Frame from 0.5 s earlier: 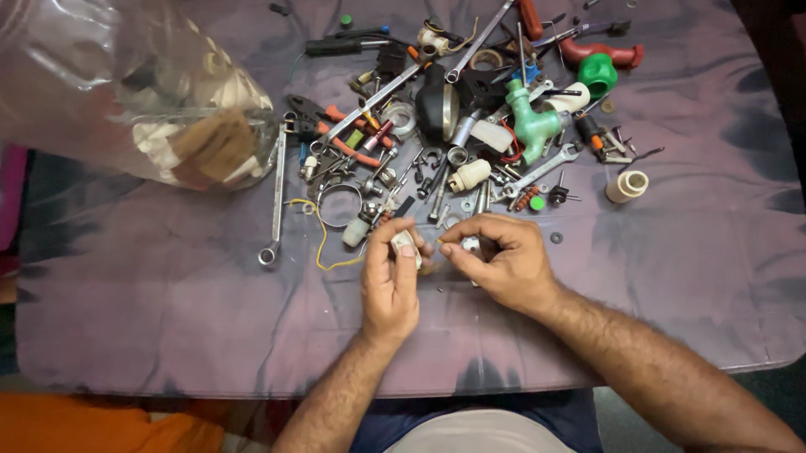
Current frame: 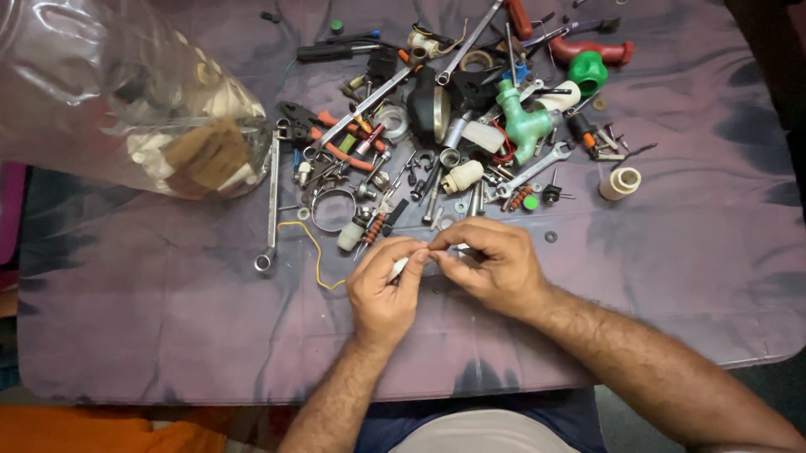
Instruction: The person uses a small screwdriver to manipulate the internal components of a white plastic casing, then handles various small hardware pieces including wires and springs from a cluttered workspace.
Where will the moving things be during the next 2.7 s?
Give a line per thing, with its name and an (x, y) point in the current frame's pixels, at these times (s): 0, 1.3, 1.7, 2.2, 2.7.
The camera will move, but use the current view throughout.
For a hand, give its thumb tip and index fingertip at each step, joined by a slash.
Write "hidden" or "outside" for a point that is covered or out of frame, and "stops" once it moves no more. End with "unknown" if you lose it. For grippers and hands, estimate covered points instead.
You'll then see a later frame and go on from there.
white plastic casing: (398, 267) (390, 263) (393, 264) (384, 256) (400, 242)
left hand: (424, 249)/(417, 244) (416, 247)/(416, 247) (416, 247)/(414, 244) (368, 240)/(385, 216) (394, 247)/(387, 219)

